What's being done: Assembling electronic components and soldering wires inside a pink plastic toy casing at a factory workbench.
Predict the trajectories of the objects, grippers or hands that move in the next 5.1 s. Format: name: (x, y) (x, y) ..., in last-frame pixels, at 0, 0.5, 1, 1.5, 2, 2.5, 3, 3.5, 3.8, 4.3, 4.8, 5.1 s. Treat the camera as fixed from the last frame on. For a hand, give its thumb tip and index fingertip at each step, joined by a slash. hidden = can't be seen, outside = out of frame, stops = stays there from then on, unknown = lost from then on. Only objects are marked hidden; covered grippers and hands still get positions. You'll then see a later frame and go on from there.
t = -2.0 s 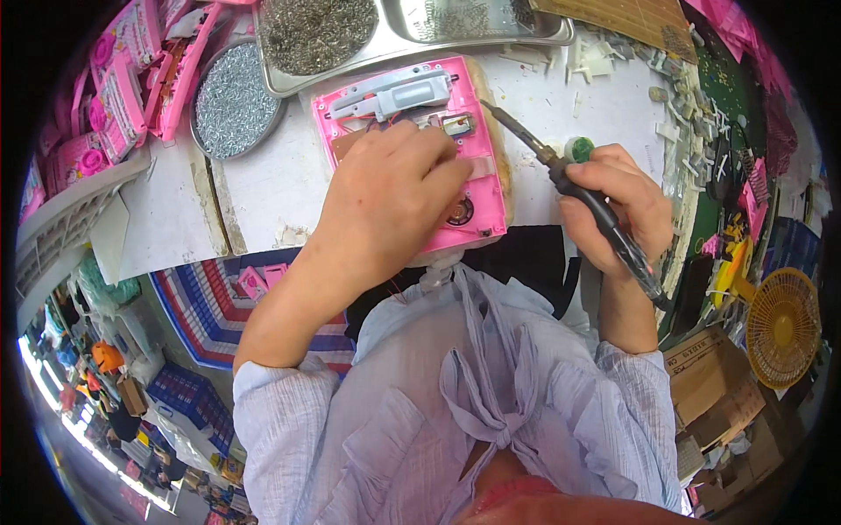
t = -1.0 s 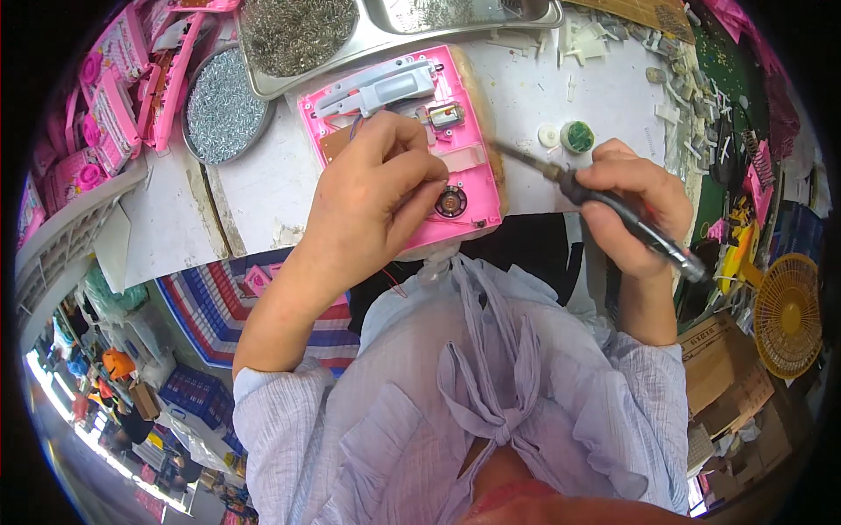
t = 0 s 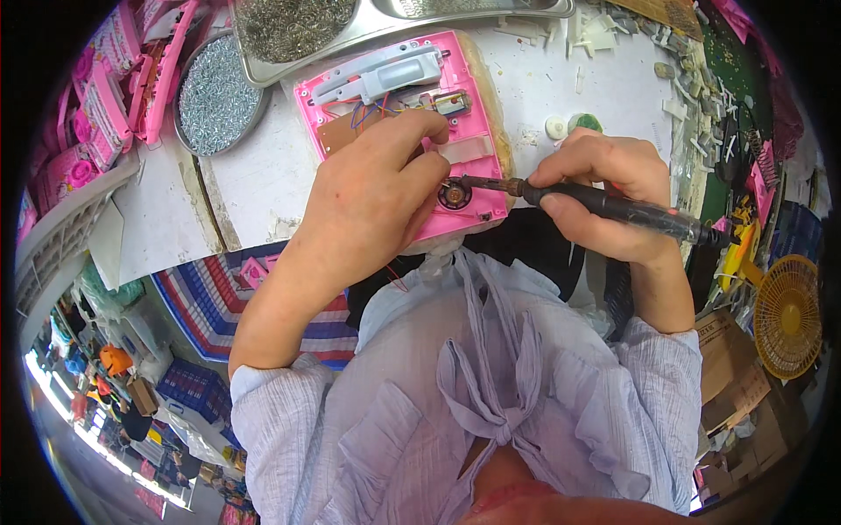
black soldering iron: (594, 201) (632, 209) (636, 190) (603, 207) (594, 214) (593, 223) (756, 252) (785, 238) (772, 185) stops
left hand: (427, 189)/(439, 170) (428, 185)/(441, 166) (444, 181)/(451, 170) (434, 180)/(448, 162) (430, 180)/(446, 163) (435, 180)/(447, 166) (425, 171)/(428, 161) (414, 180)/(418, 166) (382, 194)/(390, 179) (418, 142)/(431, 116) (426, 132)/(434, 110) (416, 123)/(421, 106)
right hand: (544, 199)/(538, 176) (602, 204)/(600, 176) (606, 184)/(604, 152) (566, 208)/(565, 182) (550, 215)/(549, 188) (543, 216)/(544, 187) (757, 241)/(761, 235) (778, 203)/(776, 203) (714, 202)/(721, 181) (459, 103)/(480, 86) (465, 102)/(484, 91) (445, 136)/(461, 122)

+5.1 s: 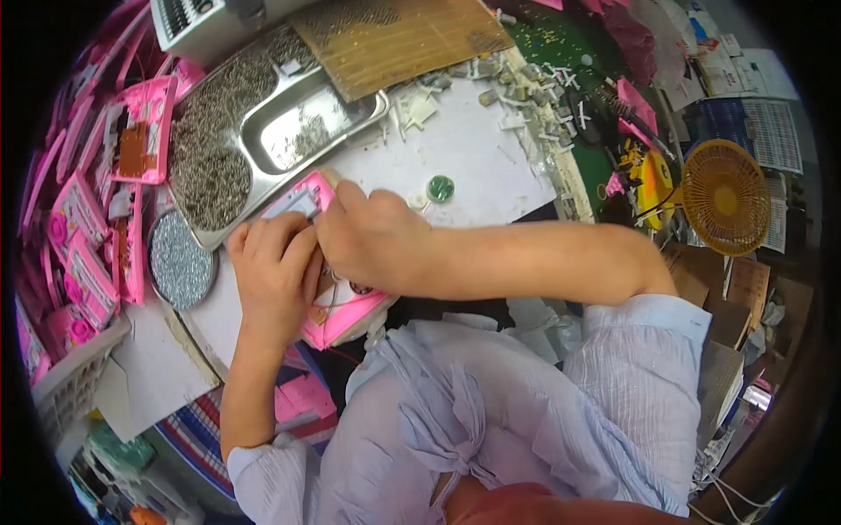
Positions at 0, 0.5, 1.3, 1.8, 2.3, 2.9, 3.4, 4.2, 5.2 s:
pink plastic back cover: hidden outside (465, 73) (279, 217) (310, 264) (310, 264) (308, 269) (313, 270) (314, 265)
left hand: (316, 248)/(313, 236) (319, 222)/(312, 206) (382, 274)/(316, 202) (269, 245)/(228, 215) (300, 294)/(251, 258) (301, 294)/(256, 261) (283, 288)/(247, 253) (300, 300)/(258, 274) (188, 276)/(173, 269)
right hand: (340, 248)/(346, 233) outside (492, 121)/(504, 90) (363, 203)/(350, 144) (377, 267)/(354, 224) (384, 263)/(347, 225) (380, 267)/(354, 219) (375, 274)/(337, 240) (390, 277)/(355, 242)

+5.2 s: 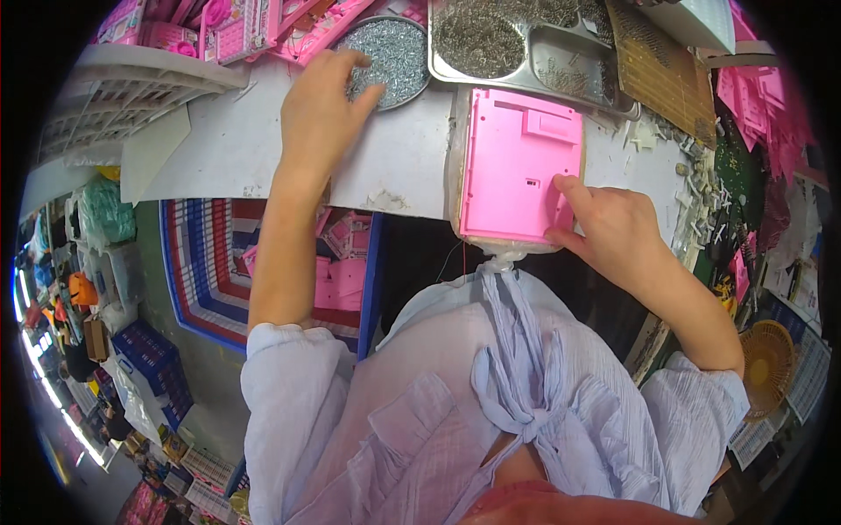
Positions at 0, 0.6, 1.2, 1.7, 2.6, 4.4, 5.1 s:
left hand: (376, 83)/(364, 66) (370, 77)/(362, 77) (404, 93)/(398, 92) (477, 122)/(454, 117) (537, 155)/(514, 153) (450, 120)/(445, 106) (352, 71)/(338, 82)
right hand: (561, 231)/(561, 184) (385, 45)/(392, 43) (382, 36)/(386, 28) (581, 107)/(585, 105) (570, 117)/(564, 103) (593, 93)/(593, 92) (355, 55)/(355, 53)

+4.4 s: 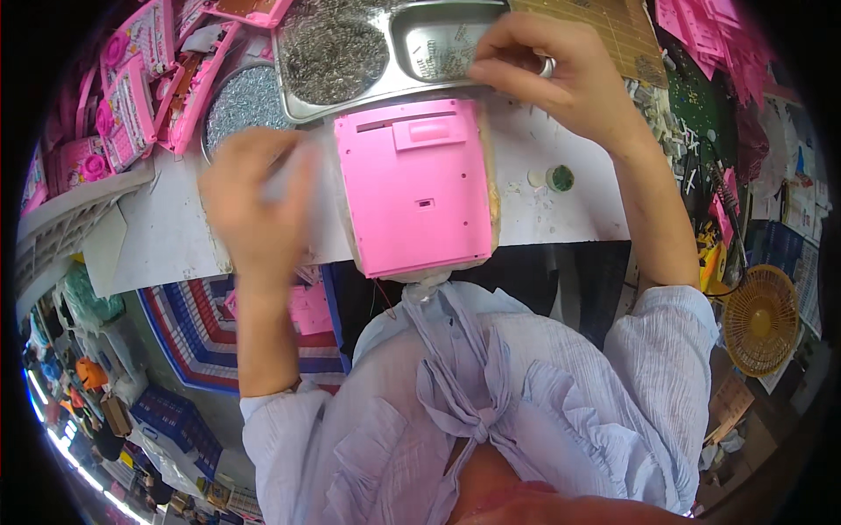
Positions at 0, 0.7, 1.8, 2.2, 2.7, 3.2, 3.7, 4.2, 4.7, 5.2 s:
dark gray electric screwdriver: hidden hidden hidden hidden hidden (622, 151) (692, 184) (700, 183) (717, 183) hidden
left hand: (322, 160)/(310, 147) (227, 134)/(220, 149) (285, 185)/(281, 185) (350, 225)/(342, 228) (389, 227)/(373, 231) (425, 203)/(420, 194) (449, 188)/(454, 176) (450, 196)/(457, 167) (417, 201)/(403, 200) (408, 232)/(404, 230)
right hand: (471, 70)/(475, 67) (226, 117)/(228, 112) (465, 235)/(475, 216) (503, 212)/(507, 170) unknown

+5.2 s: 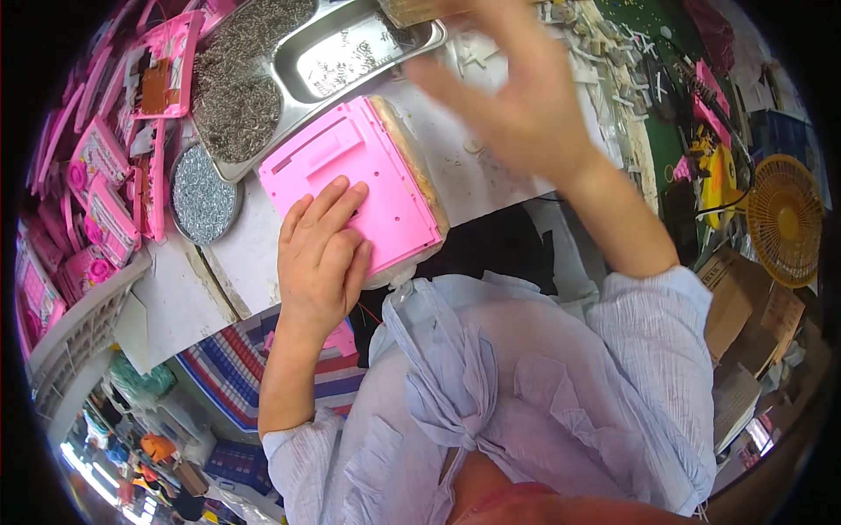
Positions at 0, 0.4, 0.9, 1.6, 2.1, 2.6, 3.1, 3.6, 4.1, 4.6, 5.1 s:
pink plastic back cover: (353, 190) (353, 190) (353, 190) (351, 196) (351, 197) (347, 198) (349, 194) (348, 198) (229, 218) (289, 189) (288, 189)
left hand: (362, 240)/(354, 240) (363, 238)/(355, 239) (368, 236)/(360, 239) (295, 243)/(303, 241) (316, 254)/(314, 256) (318, 250)/(317, 254) (306, 236)/(308, 243) (303, 226)/(304, 233) (191, 269)/(208, 259) (233, 247)/(254, 238) (228, 251)/(251, 240)
right hand: (410, 71)/(412, 25) (428, 196)/(418, 178) (446, 216)/(419, 186) (419, 251)/(394, 133) (421, 251)/(393, 134) (419, 261)/(400, 140) (422, 240)/(399, 134) (419, 239)/(401, 133) (439, 195)/(411, 159) (429, 191)/(414, 174) (426, 193)/(420, 180)

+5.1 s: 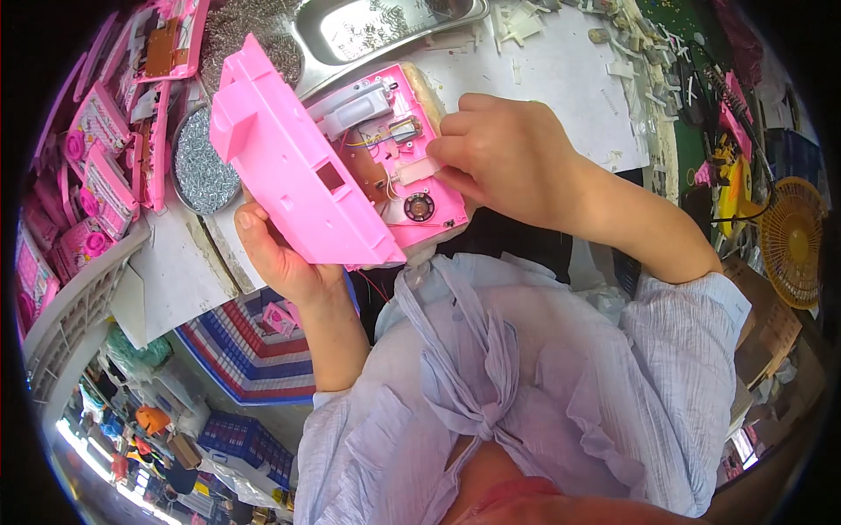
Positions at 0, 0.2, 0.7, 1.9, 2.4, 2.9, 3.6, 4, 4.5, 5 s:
pink plastic back cover: (300, 160) (301, 163) (307, 160) (344, 153) (370, 161) (367, 166) stops
left hand: (234, 226)/(258, 213) (235, 228)/(258, 217) (241, 221)/(266, 221) (269, 207)/(285, 205) (340, 202)/(330, 212) (360, 227)/(344, 232) (367, 245)/(354, 249) (400, 221)/(401, 206) (401, 221)/(389, 219) (411, 221)/(401, 214)
right hand: (451, 171)/(446, 157) (457, 177)/(453, 150) (403, 122)/(417, 112) (441, 230)/(427, 124) (447, 195)/(436, 125) (447, 194)/(405, 141) (446, 184)/(407, 163) (446, 179)/(414, 160) (447, 167)/(418, 146) unknown

